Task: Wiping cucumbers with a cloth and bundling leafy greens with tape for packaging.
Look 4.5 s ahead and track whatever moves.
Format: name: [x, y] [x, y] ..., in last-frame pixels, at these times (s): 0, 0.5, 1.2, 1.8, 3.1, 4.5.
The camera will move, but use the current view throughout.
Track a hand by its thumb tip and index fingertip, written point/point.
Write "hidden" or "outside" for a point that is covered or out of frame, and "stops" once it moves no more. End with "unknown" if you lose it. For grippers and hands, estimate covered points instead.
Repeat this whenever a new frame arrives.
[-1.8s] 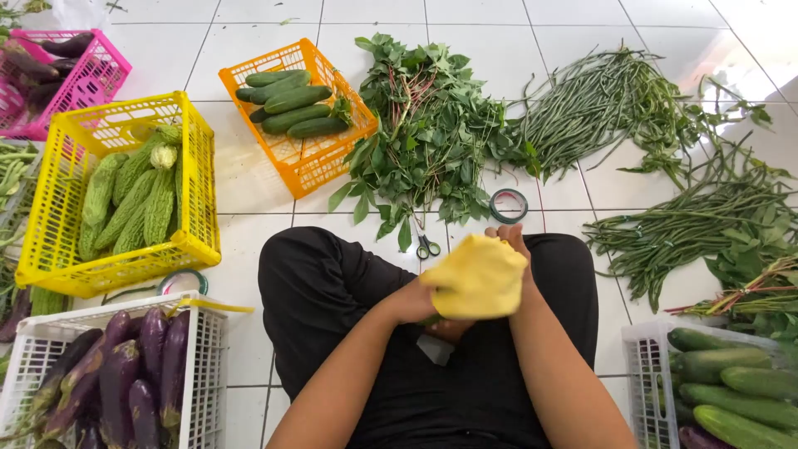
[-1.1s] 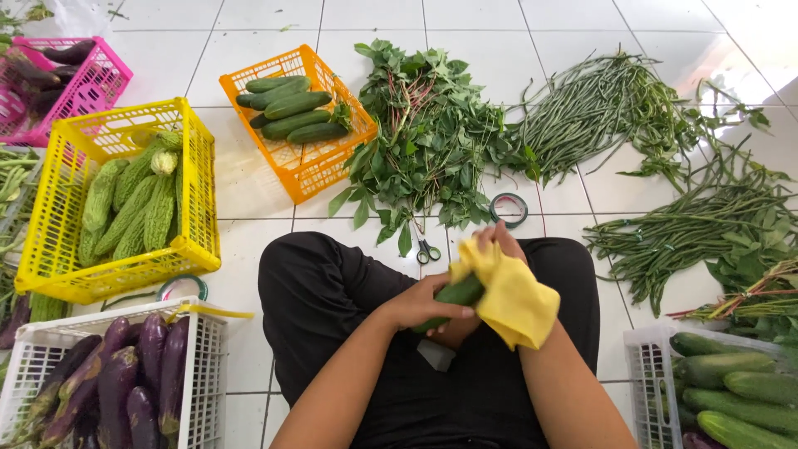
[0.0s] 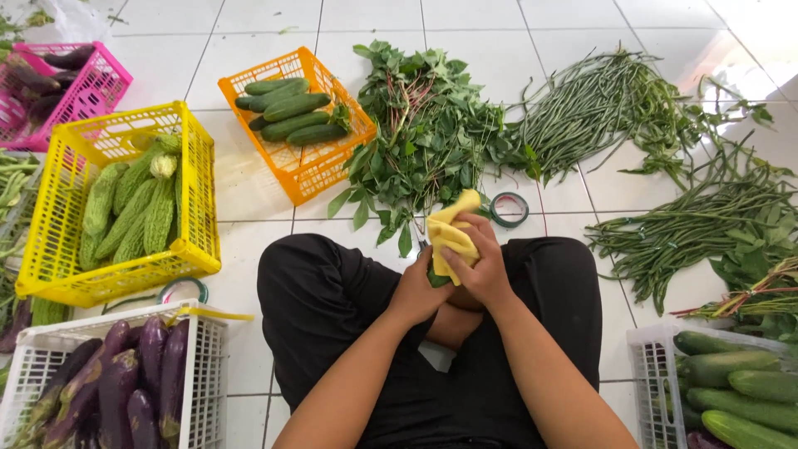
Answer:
green cucumber: [439, 271] [455, 280] [456, 282] [456, 276] [445, 236] [467, 285]
yellow cloth: [451, 233] [464, 249] [465, 250] [458, 246] [458, 257] [485, 252]
left hand: [451, 281]/[443, 250] [463, 295]/[454, 278] [462, 297]/[455, 272] [463, 287]/[453, 271] [450, 257]/[440, 230] [459, 312]/[460, 303]
right hand: [440, 251]/[447, 234] [487, 221]/[485, 244] [496, 216]/[491, 241] [487, 215]/[484, 236] [485, 236]/[450, 235] [473, 229]/[479, 233]

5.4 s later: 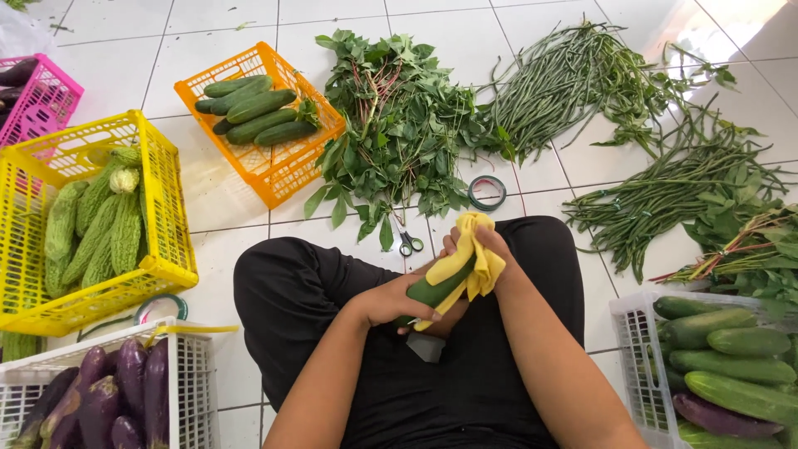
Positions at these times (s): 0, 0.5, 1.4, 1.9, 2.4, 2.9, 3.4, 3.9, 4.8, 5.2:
green cucumber: [439, 286] [437, 284] [417, 178] [427, 194] [405, 186] [388, 157] [394, 179] [408, 163] [420, 187] [424, 183]
yellow cloth: [471, 256] [448, 255] [440, 133] [436, 166] [414, 147] [393, 145] [407, 171] [451, 148] [441, 157] [443, 154]
left hand: [443, 319]/[452, 297] [436, 315]/[432, 301] [427, 181]/[421, 163] [430, 212]/[433, 200] [416, 197]/[412, 176] [388, 162]/[384, 141] [381, 154]/[379, 147] [403, 161]/[382, 160] [424, 202]/[405, 197] [434, 202]/[421, 209]
right hand: [483, 227]/[469, 240] [433, 233]/[441, 241] [448, 117]/[451, 113] [453, 145]/[446, 158] [429, 141]/[426, 128] [394, 179]/[399, 159] [416, 190]/[415, 182] [475, 149]/[465, 148] [442, 150]/[444, 160] [473, 132]/[461, 135]

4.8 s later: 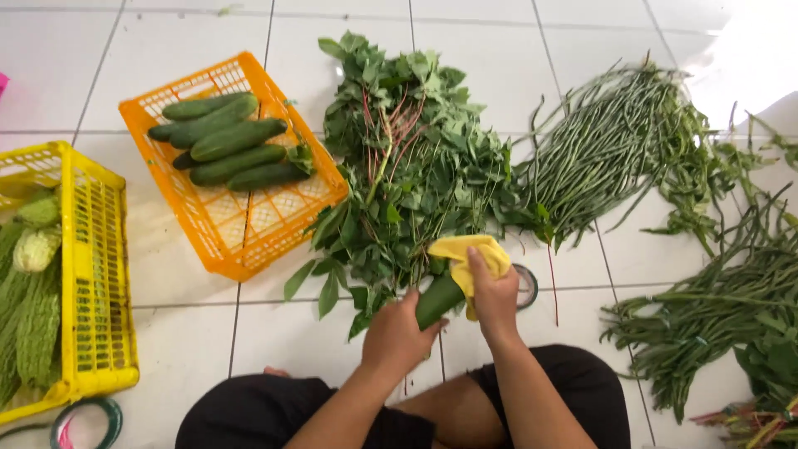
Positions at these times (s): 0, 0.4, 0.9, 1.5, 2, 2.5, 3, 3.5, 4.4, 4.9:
green cucumber: [440, 298] [452, 323] [433, 297] [415, 303] [440, 296] [440, 318] [431, 335] [454, 425] outside outside
yellow cloth: [471, 259] [481, 283] [447, 251] [437, 241] [470, 254] [490, 291] [462, 297] [470, 365] outside outside
left hand: [444, 322]/[418, 304] [463, 355]/[444, 353] [448, 312]/[436, 327] [416, 276]/[428, 308] [461, 305]/[438, 321] [458, 324]/[440, 353] [455, 337]/[431, 358] outside/[444, 381] outside/[428, 427] outside/[438, 427]
right hand: [474, 254]/[473, 261] [527, 260]/[511, 264] [462, 254]/[465, 245] [440, 261]/[430, 280] [498, 242]/[487, 252] [530, 254]/[501, 258] [462, 283]/[478, 281] [466, 368]/[471, 353] outside outside

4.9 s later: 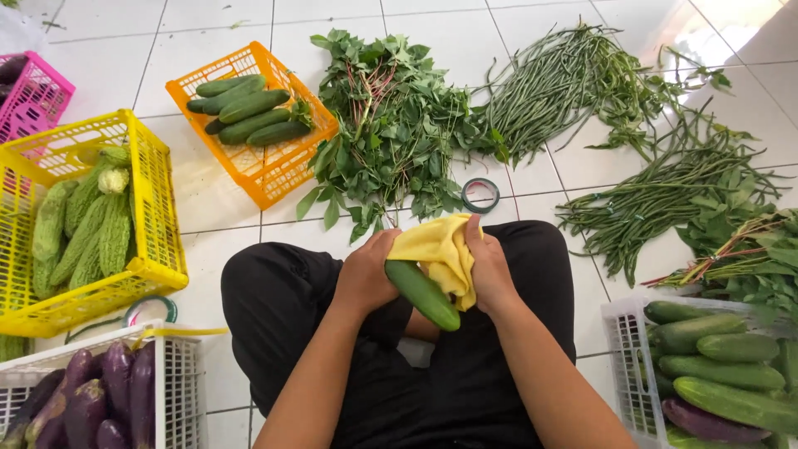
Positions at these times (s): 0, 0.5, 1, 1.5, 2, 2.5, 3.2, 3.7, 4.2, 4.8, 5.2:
green cucumber: [421, 294] [330, 258] [426, 275] [423, 240] [375, 255] [405, 248] [403, 136] [380, 160] [422, 182] [390, 173] [386, 153]
yellow cloth: [440, 252] [478, 232] [427, 235] [455, 248] [414, 304] [425, 213] [432, 158] [444, 170] [418, 162] [407, 132] [411, 128]
left hand: [409, 275]/[405, 235] [350, 239]/[338, 230] [433, 302]/[424, 285] [405, 266]/[397, 226] [369, 234]/[378, 238] [395, 244]/[407, 220] [394, 133]/[389, 118] [383, 147]/[385, 154] [418, 180]/[417, 186] [381, 159]/[397, 174] [378, 153]/[396, 166]
right hand: [476, 211]/[458, 249] [533, 224]/[488, 212] [445, 223]/[447, 227] [465, 213]/[467, 230] [414, 263]/[420, 279] [424, 230]/[413, 192] [451, 146]/[424, 148] [469, 149]/[465, 163] [472, 142]/[454, 168] [402, 165]/[395, 146] [404, 159]/[391, 135]

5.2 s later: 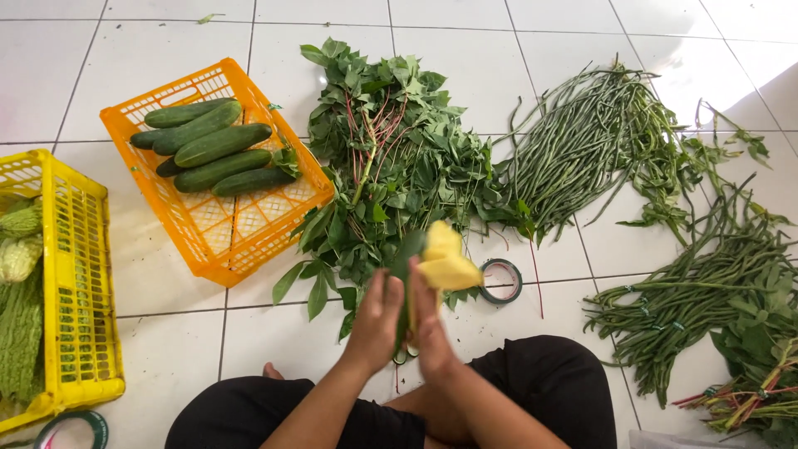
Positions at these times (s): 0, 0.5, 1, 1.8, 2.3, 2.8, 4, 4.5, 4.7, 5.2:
green cucumber: [404, 281] [441, 315] [377, 318] [406, 316] [429, 345] hidden [401, 287] [369, 268] [430, 314] [423, 279]
yellow cloth: [444, 261] [464, 242] [385, 262] [426, 244] [449, 282] [390, 262] [411, 339] [459, 257] [442, 266] [478, 255]
left hand: [393, 283]/[410, 276] [446, 352]/[432, 306] [358, 276]/[386, 280] [397, 291]/[416, 290] [411, 299]/[448, 341] [360, 277]/[385, 272] [433, 301]/[408, 291] [394, 279]/[361, 254] [439, 335]/[431, 312] [426, 301]/[404, 266]
right hand: [435, 316]/[412, 258] [495, 279]/[488, 240] [389, 333]/[383, 277] [443, 288]/[438, 268] [466, 270]/[458, 260] [381, 322]/[376, 281] [440, 296]/[421, 307] [458, 271]/[444, 276] [454, 274]/[447, 271] [483, 253]/[486, 247]

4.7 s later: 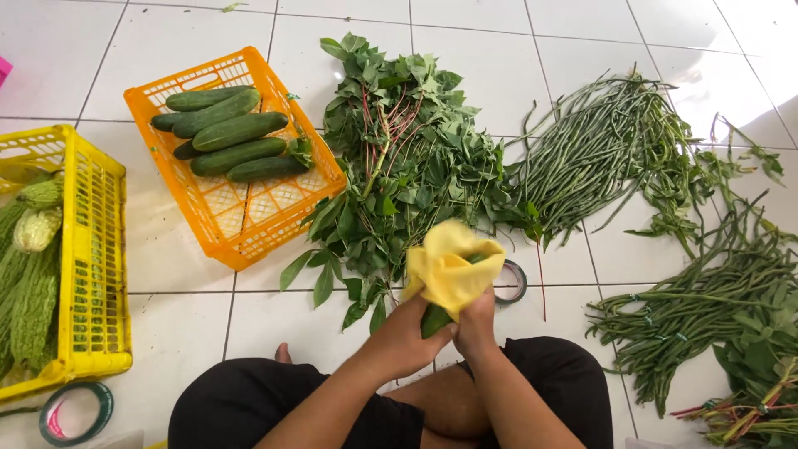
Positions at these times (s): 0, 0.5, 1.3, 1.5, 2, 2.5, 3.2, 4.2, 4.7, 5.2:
green cucumber: [439, 312] [435, 277] [393, 277] [389, 269] [448, 331] [389, 252] [414, 254] [408, 323] [402, 259] [426, 289]
yellow cloth: [454, 266] [490, 258] [433, 296] [436, 290] [459, 254] [397, 297] [422, 287] [428, 279] [447, 282] [438, 329]
left hand: [448, 333]/[441, 310] [439, 298]/[418, 262] [403, 273]/[391, 244] [399, 270]/[384, 250] [465, 322]/[451, 272] [369, 254]/[387, 226] [405, 260]/[404, 235] [395, 257]/[394, 255] [414, 266]/[368, 240] [453, 321]/[437, 284]
right hand: [465, 274]/[458, 272] [496, 256]/[498, 251] [440, 293]/[424, 311] [441, 292]/[425, 308] [435, 290]/[419, 299] [444, 297]/[430, 302] [405, 324]/[387, 321] [430, 304]/[418, 292] [452, 284]/[450, 268] [452, 318]/[448, 288]

